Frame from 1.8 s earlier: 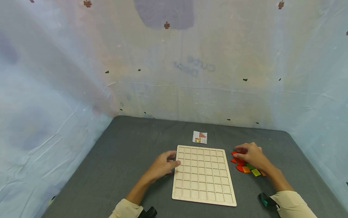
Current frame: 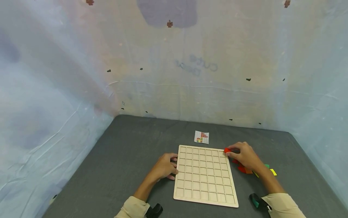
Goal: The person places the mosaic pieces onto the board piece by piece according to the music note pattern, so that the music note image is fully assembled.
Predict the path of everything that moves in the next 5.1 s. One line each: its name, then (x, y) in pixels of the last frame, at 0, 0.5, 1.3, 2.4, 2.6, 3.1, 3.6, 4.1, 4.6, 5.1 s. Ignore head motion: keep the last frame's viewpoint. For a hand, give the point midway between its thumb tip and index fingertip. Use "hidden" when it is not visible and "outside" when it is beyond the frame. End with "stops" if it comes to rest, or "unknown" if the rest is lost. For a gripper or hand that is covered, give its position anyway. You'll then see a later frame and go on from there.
red square tile: (227, 150) (219, 149) (205, 150) (202, 151) stops
right hand: (225, 152) (216, 151) (203, 152) (202, 152) (205, 151) (215, 149) (227, 147) (238, 149) (240, 152) (237, 151)

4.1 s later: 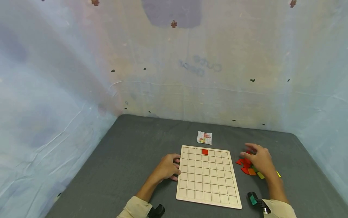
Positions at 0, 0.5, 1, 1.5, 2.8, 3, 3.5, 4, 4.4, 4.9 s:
red triangle tile: (248, 153) (248, 153) (242, 152) (239, 154) (230, 150) (226, 150) (220, 152) (216, 152) (213, 153) (211, 153)
right hand: (242, 150) (244, 153) (240, 152) (236, 154) (226, 152) (223, 153) (216, 154) (212, 155) stops

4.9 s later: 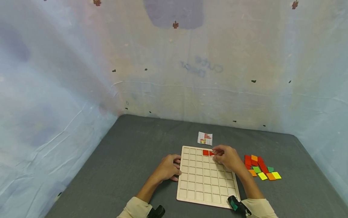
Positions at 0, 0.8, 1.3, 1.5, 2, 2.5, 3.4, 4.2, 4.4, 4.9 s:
red square tile: (248, 158) (248, 158) (248, 158) (248, 158) (248, 158) (248, 158) (241, 157) (241, 156) (240, 155) (236, 153)
right hand: (212, 155) (217, 154) (226, 152) (231, 152) (239, 153) (248, 156) (242, 158) (241, 159) (240, 158) (235, 155)

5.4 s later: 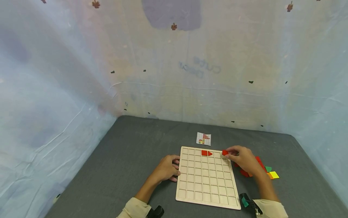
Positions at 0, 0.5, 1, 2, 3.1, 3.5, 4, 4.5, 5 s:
red square tile: (225, 153) (216, 155) (211, 156) (206, 158) stops
right hand: (225, 155) (215, 157) (209, 158) (206, 160) (205, 161) (203, 161) (216, 156) (235, 155) (244, 159)

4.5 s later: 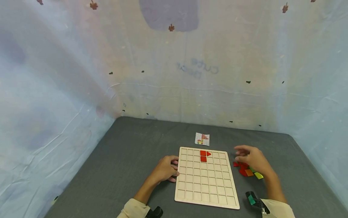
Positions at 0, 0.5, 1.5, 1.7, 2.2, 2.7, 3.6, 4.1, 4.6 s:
red square tile: (244, 162) (244, 162) (244, 161) (243, 160) (238, 157) (228, 158) (216, 158) (213, 160) (210, 160)
right hand: (233, 155) (242, 159) (243, 162) (243, 161) (236, 158) (226, 159) (215, 159) (212, 161) (210, 160)

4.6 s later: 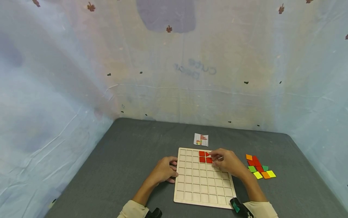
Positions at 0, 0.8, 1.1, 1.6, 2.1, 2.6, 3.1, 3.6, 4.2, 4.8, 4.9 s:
red triangle tile: (238, 163) (238, 163) (238, 163) (238, 163) (236, 160) (236, 160) (235, 159) (231, 157) (222, 157) (216, 158) (216, 159)
right hand: (209, 160) (223, 155) (230, 155) (234, 158) (234, 160) (234, 162) (233, 162) (227, 159) (218, 160) (213, 162) (213, 163)

